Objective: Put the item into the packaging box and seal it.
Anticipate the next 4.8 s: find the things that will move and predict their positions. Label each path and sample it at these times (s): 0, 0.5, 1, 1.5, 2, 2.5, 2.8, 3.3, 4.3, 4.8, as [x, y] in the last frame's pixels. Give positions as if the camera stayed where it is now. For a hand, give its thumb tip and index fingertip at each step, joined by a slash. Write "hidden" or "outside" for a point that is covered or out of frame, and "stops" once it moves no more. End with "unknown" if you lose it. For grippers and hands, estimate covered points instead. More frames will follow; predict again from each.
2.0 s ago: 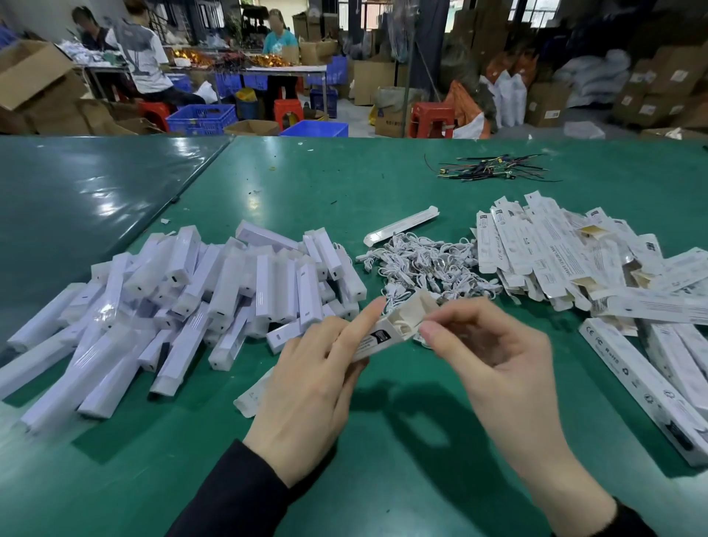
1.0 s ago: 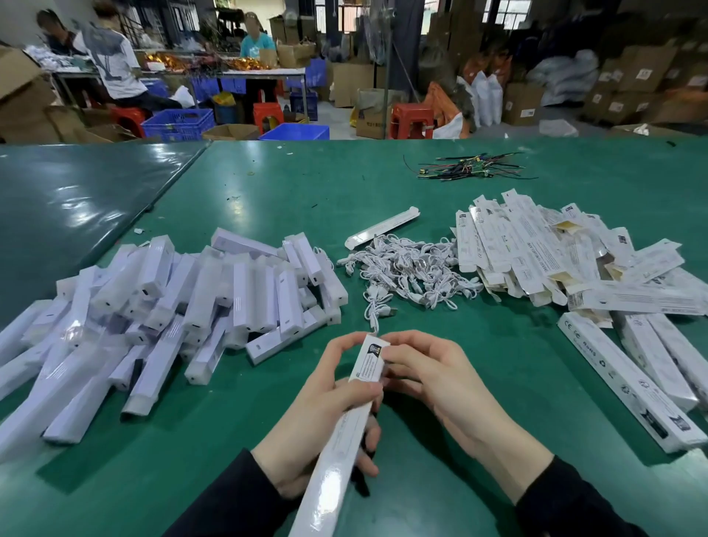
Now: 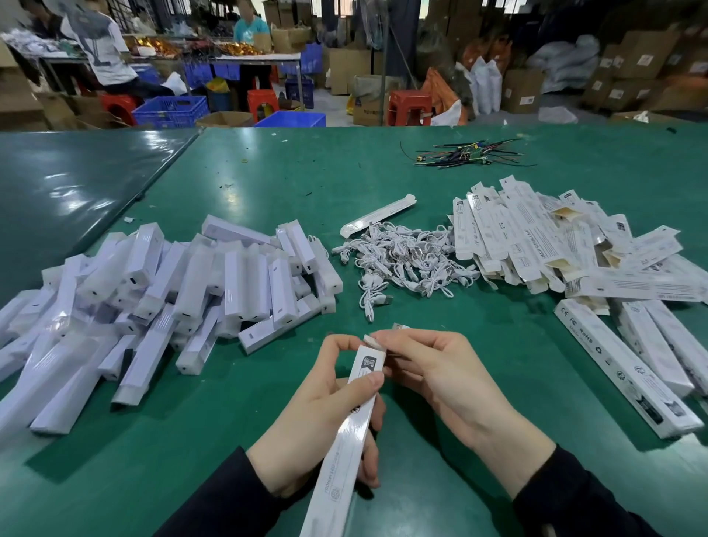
long white printed lamp box: [347, 441] [339, 441] [331, 314] [332, 394] [350, 433] [350, 444] [357, 452] [355, 451] [366, 436] [351, 440]
left hand: [384, 374]/[370, 362] [381, 370]/[362, 356] [322, 337]/[352, 324] [335, 330]/[300, 276] [378, 363]/[366, 318] [371, 363]/[363, 334] [376, 367]/[346, 357] [379, 369]/[356, 347] [411, 406]/[411, 370] [395, 385]/[384, 388]
right hand: [376, 337]/[366, 341] [373, 343]/[356, 353] [378, 335]/[364, 336] [371, 344]/[361, 336] [365, 343]/[364, 324] [371, 349]/[368, 344] [373, 352]/[372, 353] [368, 355]/[366, 356] [388, 341]/[391, 354] [371, 346]/[381, 346]

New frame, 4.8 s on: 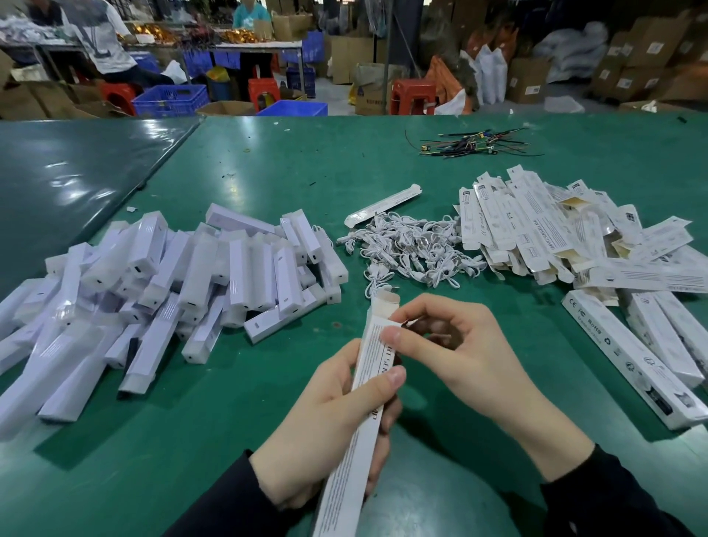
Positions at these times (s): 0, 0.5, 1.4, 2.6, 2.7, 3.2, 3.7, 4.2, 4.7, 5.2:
long white printed lamp box: [361, 430] [367, 427] [364, 426] [366, 443] [366, 444] [362, 444] [352, 444] [341, 450] [340, 450] [331, 450]
left hand: [405, 375]/[393, 377] [400, 375]/[363, 303] [392, 363]/[360, 299] [398, 368]/[376, 338] [397, 368]/[375, 338] [400, 365]/[379, 340] [396, 370]/[379, 332] [387, 384]/[386, 346] [397, 379]/[367, 304] [384, 388]/[375, 318]
right hand: [380, 335]/[390, 335] [390, 344]/[406, 303] [382, 340]/[369, 327] [383, 332]/[362, 327] [383, 331]/[361, 326] [386, 334]/[364, 330] [381, 337]/[363, 339] [369, 347]/[354, 354] [366, 349]/[344, 341] [349, 360]/[337, 341]

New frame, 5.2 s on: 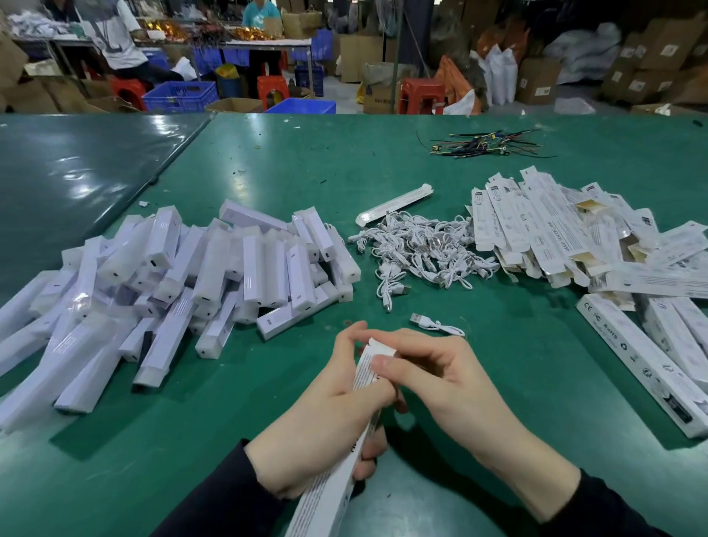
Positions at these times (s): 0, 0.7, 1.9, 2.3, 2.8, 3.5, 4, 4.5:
long white printed lamp box: [345, 448] [336, 454] [304, 402] [309, 395] [312, 400] [352, 349] [375, 328] [406, 374]
left hand: [400, 387]/[390, 316] [400, 399]/[388, 312] [388, 360]/[365, 361] [382, 358]/[372, 327] [390, 360]/[377, 319] [381, 346]/[362, 305] [346, 337]/[348, 312] [340, 362]/[357, 329]
right hand: [365, 358]/[352, 338] [377, 350]/[357, 364] [383, 341]/[362, 340] [379, 346]/[370, 321] [383, 350]/[379, 325] [416, 321]/[410, 299] [415, 342]/[397, 317] [436, 399]/[433, 372]

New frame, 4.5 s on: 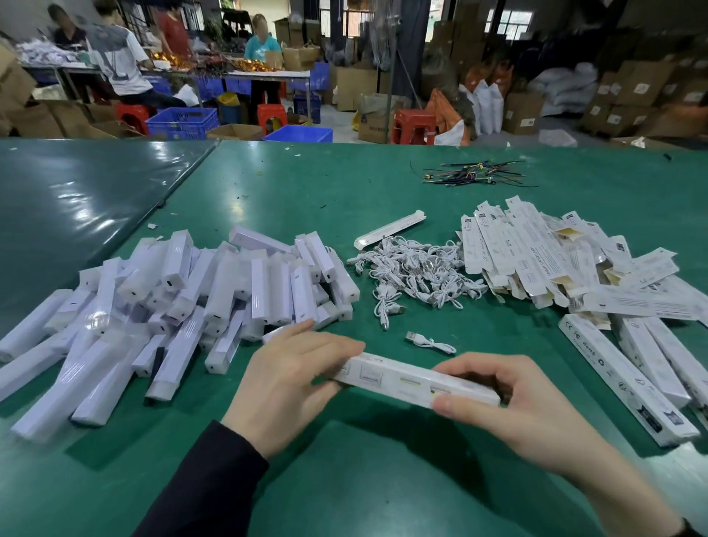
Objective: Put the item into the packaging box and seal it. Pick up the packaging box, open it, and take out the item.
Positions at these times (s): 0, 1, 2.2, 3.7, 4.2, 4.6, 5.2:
long white printed lamp box: [404, 383] [605, 372] stops
long white printed lamp box: [496, 240] [496, 240] [496, 240] [322, 379] [319, 393] [360, 409] [397, 408]
white bar-shaped sensor lamp: [302, 292] [302, 292] [307, 324] hidden hidden [321, 349] [321, 349]
left hand: [341, 377]/[358, 345] [316, 351]/[315, 315] [305, 350]/[295, 334] [339, 322]/[337, 300] [341, 324]/[334, 312] [381, 356]/[396, 320] [415, 387]/[377, 298]
right hand: [430, 409]/[427, 385] [415, 340]/[417, 311] [523, 288]/[554, 252] [329, 414]/[314, 411] [347, 380]/[344, 385] [371, 345]/[365, 328] [377, 344]/[401, 307]

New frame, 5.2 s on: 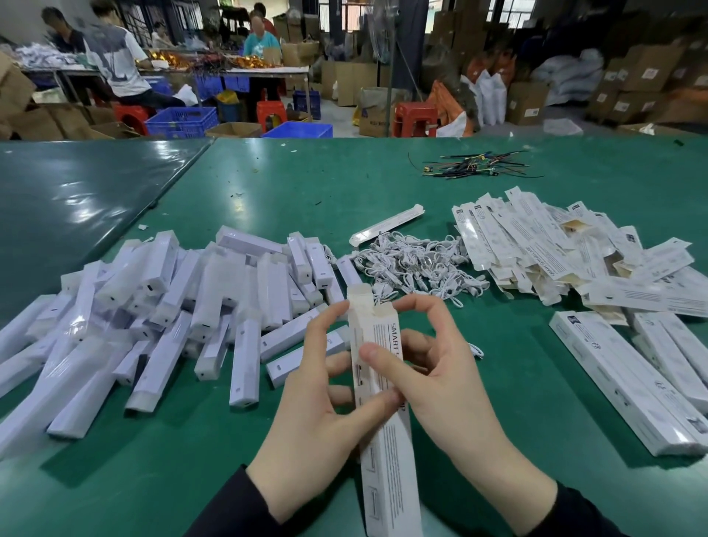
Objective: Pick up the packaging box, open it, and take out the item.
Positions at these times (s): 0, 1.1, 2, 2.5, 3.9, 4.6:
long white printed lamp box: [385, 421] [387, 445] [379, 447] [386, 454] [326, 444] [292, 323]
left hand: [404, 398]/[363, 301] [395, 394]/[391, 351] [393, 402]/[394, 350] [392, 409]/[389, 359] [354, 372]/[362, 315] [314, 332]/[314, 296]
right hand: [364, 350]/[390, 310] [399, 304]/[372, 332] [384, 328]/[365, 345] [377, 338]/[362, 357] [378, 337]/[360, 346] [360, 348]/[349, 375]

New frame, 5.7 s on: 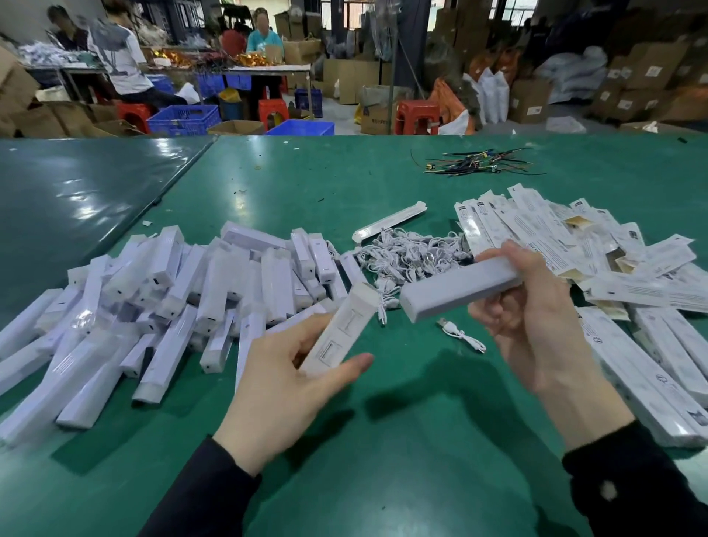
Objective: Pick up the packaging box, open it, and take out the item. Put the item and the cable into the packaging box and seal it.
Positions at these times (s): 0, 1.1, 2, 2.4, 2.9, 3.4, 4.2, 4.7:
long white printed lamp box: [315, 365] [312, 447] [317, 430] [325, 451] [313, 454] [325, 439] [315, 460] [319, 474]
white bar-shaped sensor lamp: [462, 286] [428, 332] [490, 362] [467, 366] [459, 372] [471, 365] [436, 328] [410, 374]
left hand: [371, 360]/[363, 335] [367, 369]/[373, 405] [360, 349]/[379, 375] [385, 411]/[393, 322] [369, 420]/[387, 363] [370, 383]/[359, 337] [377, 388]/[381, 356] [396, 413]/[392, 380]
right hand: [497, 241]/[475, 262] [454, 274]/[440, 296] [443, 274]/[420, 290] [418, 326]/[395, 291] [412, 347]/[389, 304] [408, 310]/[389, 299] [430, 344]/[417, 314] [399, 364]/[396, 345]

